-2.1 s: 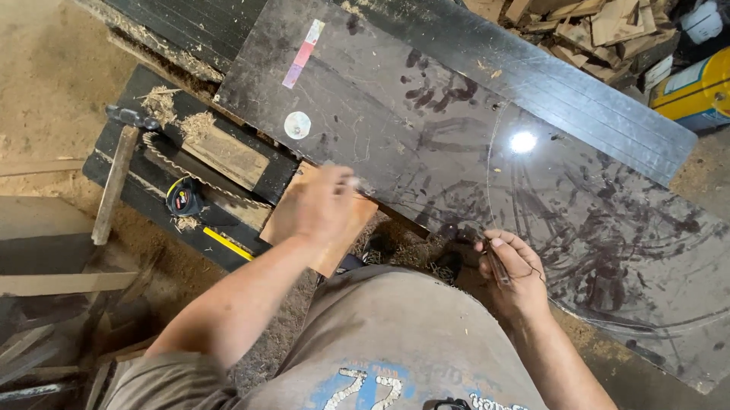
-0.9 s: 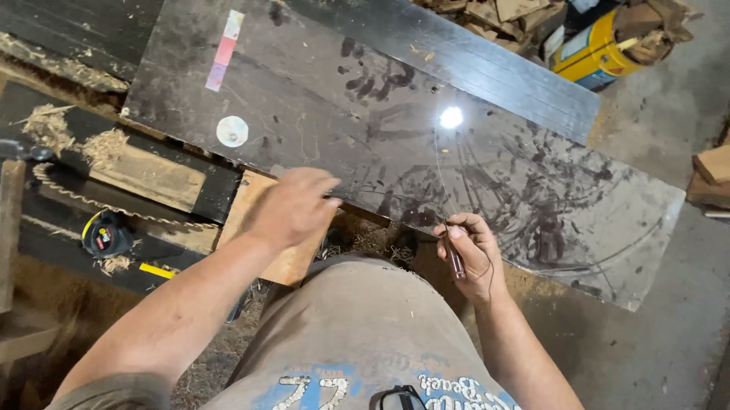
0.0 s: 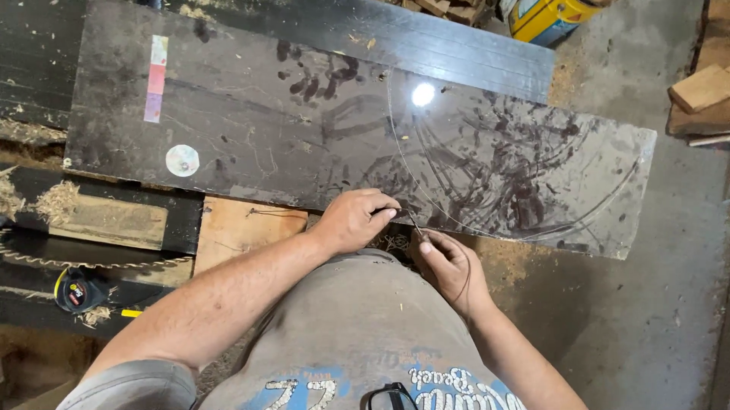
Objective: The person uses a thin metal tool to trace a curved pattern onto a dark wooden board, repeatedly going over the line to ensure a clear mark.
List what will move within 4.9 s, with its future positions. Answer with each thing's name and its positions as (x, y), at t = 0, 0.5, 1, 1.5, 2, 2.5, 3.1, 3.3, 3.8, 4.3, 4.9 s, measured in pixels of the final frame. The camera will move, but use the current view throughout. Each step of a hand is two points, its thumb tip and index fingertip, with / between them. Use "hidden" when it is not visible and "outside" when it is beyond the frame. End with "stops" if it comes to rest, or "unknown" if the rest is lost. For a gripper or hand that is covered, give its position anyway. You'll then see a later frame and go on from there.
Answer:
scribing tool with reddish-brown handle: (424, 238) (430, 232) (428, 231) (425, 229) (421, 236) (398, 221) (403, 160) (403, 144) (403, 128) (390, 106) (331, 51)
thin black wire: (401, 214) (405, 212) (405, 208) (406, 207) (400, 206) (376, 191) (329, 152) (335, 136) (348, 115) (334, 101) (258, 114)
left hand: (393, 211)/(399, 206) (393, 209)/(400, 207) (391, 210)/(403, 205) (393, 206)/(406, 198) (392, 196)/(407, 189) (368, 188)/(389, 180) (311, 112)/(312, 92) (334, 99)/(326, 67) (347, 77)/(338, 53) (320, 80)/(313, 46) (252, 197)/(243, 184)
right hand: (421, 245)/(420, 236) (419, 240)/(426, 220) (420, 237)/(423, 217) (425, 234)/(424, 218) (406, 252)/(407, 214) (376, 206)/(377, 195) (375, 139)/(366, 149) (370, 127)/(365, 120) (371, 116)/(367, 110) (359, 103)/(353, 96) (314, 55)/(306, 53)

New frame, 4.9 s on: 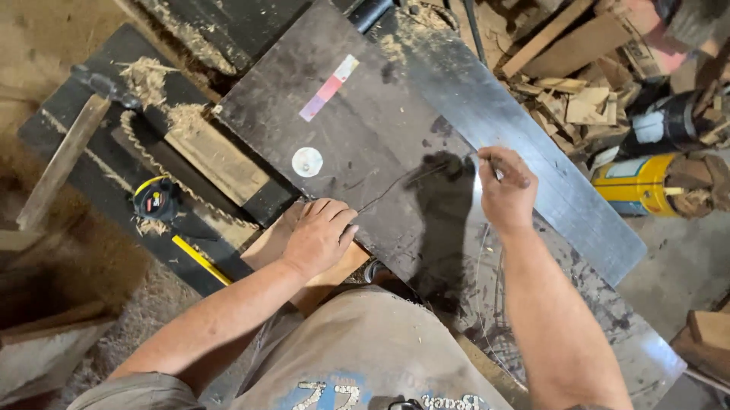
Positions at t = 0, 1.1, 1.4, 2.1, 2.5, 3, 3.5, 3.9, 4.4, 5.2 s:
scribing tool with reddish-brown handle: (502, 171) (470, 112) (470, 111) (469, 114) (469, 114) (471, 114) (474, 116) (473, 110) (474, 109) (467, 107)
thin black wire: (408, 174) (394, 161) (400, 155) (438, 123) (388, 172) (384, 176) (385, 178) (387, 174) (402, 156) (422, 161)
left hand: (355, 229)/(354, 215) (349, 217)/(349, 208) (379, 191)/(380, 172) (429, 135)/(430, 131) (424, 128)/(431, 126) (417, 133)/(425, 116) (421, 134)/(425, 115) (421, 132)/(427, 109) (488, 118)/(475, 106) (478, 114)/(468, 115)
right hand: (484, 163)/(481, 159) (453, 133)/(450, 137) (448, 128)/(453, 135) (444, 120)/(454, 133) (449, 125)/(457, 135) (447, 125)/(457, 133) (450, 121)/(461, 134) (453, 121)/(456, 122) (455, 129)/(456, 132) (497, 236)/(499, 230)

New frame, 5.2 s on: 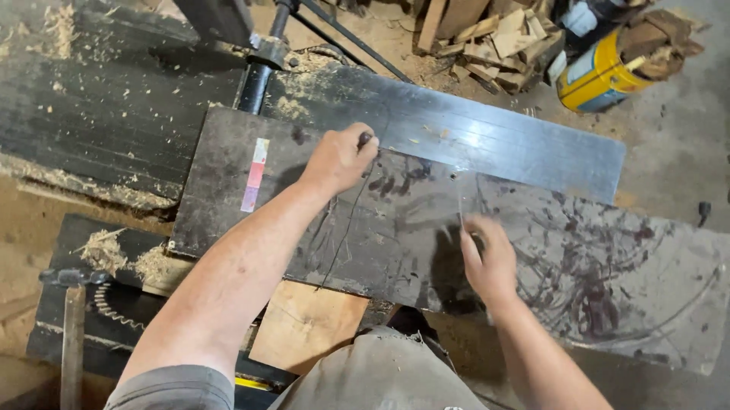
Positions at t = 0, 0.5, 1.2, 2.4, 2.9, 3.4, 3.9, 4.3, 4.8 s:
scribing tool with reddish-brown handle: (364, 140) (369, 148) (374, 136) (338, 134) (344, 133) (348, 130) (349, 135) (344, 136) (349, 142)
thin black wire: (354, 207) (358, 213) (367, 204) (325, 227) (327, 229) (335, 211) (340, 208) (343, 206) (349, 205)
left hand: (375, 143)/(372, 144) (380, 149)/(377, 153) (388, 136)/(381, 141) (352, 135)/(343, 139) (358, 132)/(349, 137) (362, 130)/(351, 138) (362, 136)/(357, 139) (362, 134)/(357, 132) (360, 141)/(360, 136)
right hand: (463, 232)/(464, 225) (487, 295)/(486, 287) (393, 176)/(394, 160) (334, 189)/(330, 197) (336, 187)/(344, 198) (346, 196)/(348, 205) (349, 195)/(354, 205) (353, 188)/(356, 199) (364, 172)/(358, 160)

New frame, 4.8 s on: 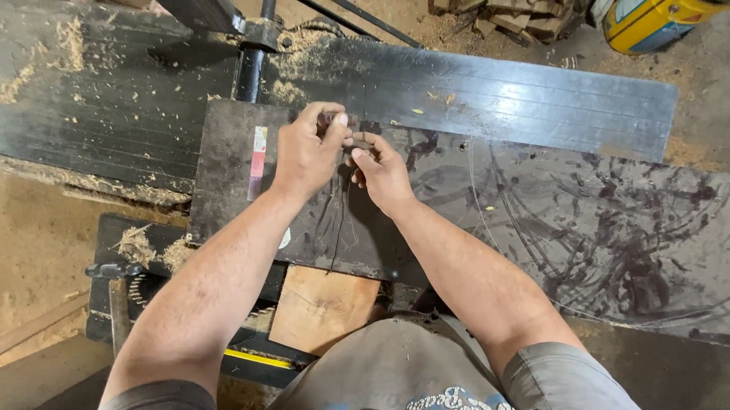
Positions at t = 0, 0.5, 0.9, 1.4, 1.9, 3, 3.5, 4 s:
long dark dusty board: (447, 214) (447, 214) (447, 214) (447, 214) (447, 214) (447, 214) (447, 214) (467, 221)
scribing tool with reddish-brown handle: (332, 121) (348, 131) (349, 130) (352, 141) (340, 113) (358, 119) (458, 172) (490, 214)
thin black wire: (343, 188) (355, 188) (356, 188) (350, 199) (341, 187) (351, 196) (480, 157) (516, 198)
left hand: (342, 118)/(344, 113) (354, 138)/(342, 125) (358, 136)/(345, 139) (359, 142)/(354, 153) (352, 119)/(347, 114) (371, 119)/(362, 131) (471, 183)/(459, 179) (501, 223)/(490, 214)
right hand: (358, 151)/(353, 138) (365, 150)/(361, 130) (367, 151)/(366, 129) (366, 150)/(364, 131) (349, 162)/(350, 150) (454, 329)/(455, 337) (534, 313)/(527, 320) (556, 302)/(531, 303)

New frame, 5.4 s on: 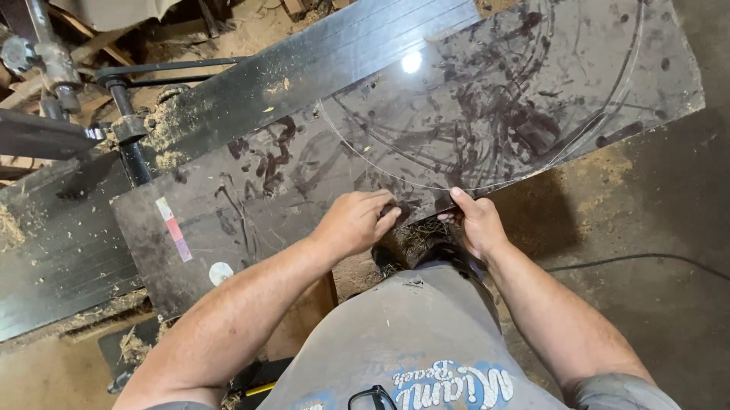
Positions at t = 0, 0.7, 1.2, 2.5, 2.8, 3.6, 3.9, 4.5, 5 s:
scribing tool with reddish-brown handle: (389, 207) (391, 227) (388, 220) (389, 218) (393, 223) (391, 226) (373, 200) (389, 222) (390, 222)
thin black wire: (401, 205) (405, 212) (403, 209) (408, 210) (416, 206) (419, 207) (395, 190) (413, 201) (417, 197)
left hand: (397, 211)/(391, 202) (402, 231)/(401, 222) (397, 229)/(395, 222) (398, 227)/(391, 222) (402, 232)/(396, 226) (400, 234)/(396, 228) (383, 209)/(382, 205) (398, 223)/(394, 227) (396, 227)/(395, 227)

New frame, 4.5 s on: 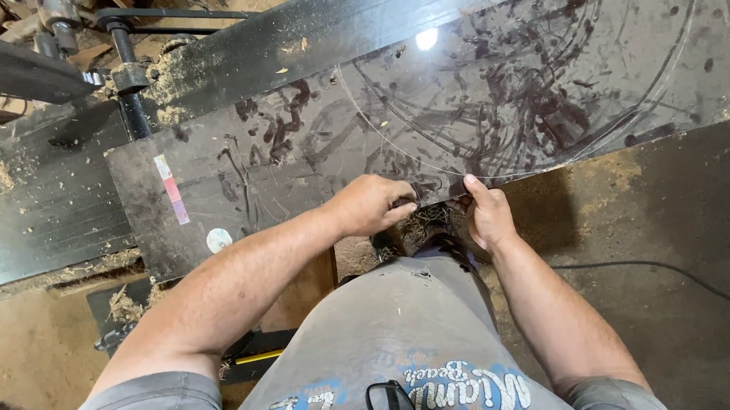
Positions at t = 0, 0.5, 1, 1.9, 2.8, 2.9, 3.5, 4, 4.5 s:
scribing tool with reddish-brown handle: (403, 202) (403, 202) (400, 200) (400, 199) (385, 170) (376, 157) (371, 147) (351, 130) (343, 125)
thin black wire: (431, 182) (434, 179) (435, 175) (434, 174) (412, 148) (402, 122) (390, 110) (364, 89) (354, 84)
left hand: (413, 204)/(407, 207) (409, 208)/(408, 207) (407, 206)/(407, 200) (408, 205)/(409, 200) (393, 179)/(393, 176) (386, 167)/(386, 162) (381, 155)/(382, 150) (360, 134)/(362, 127) (352, 127)/(356, 124)

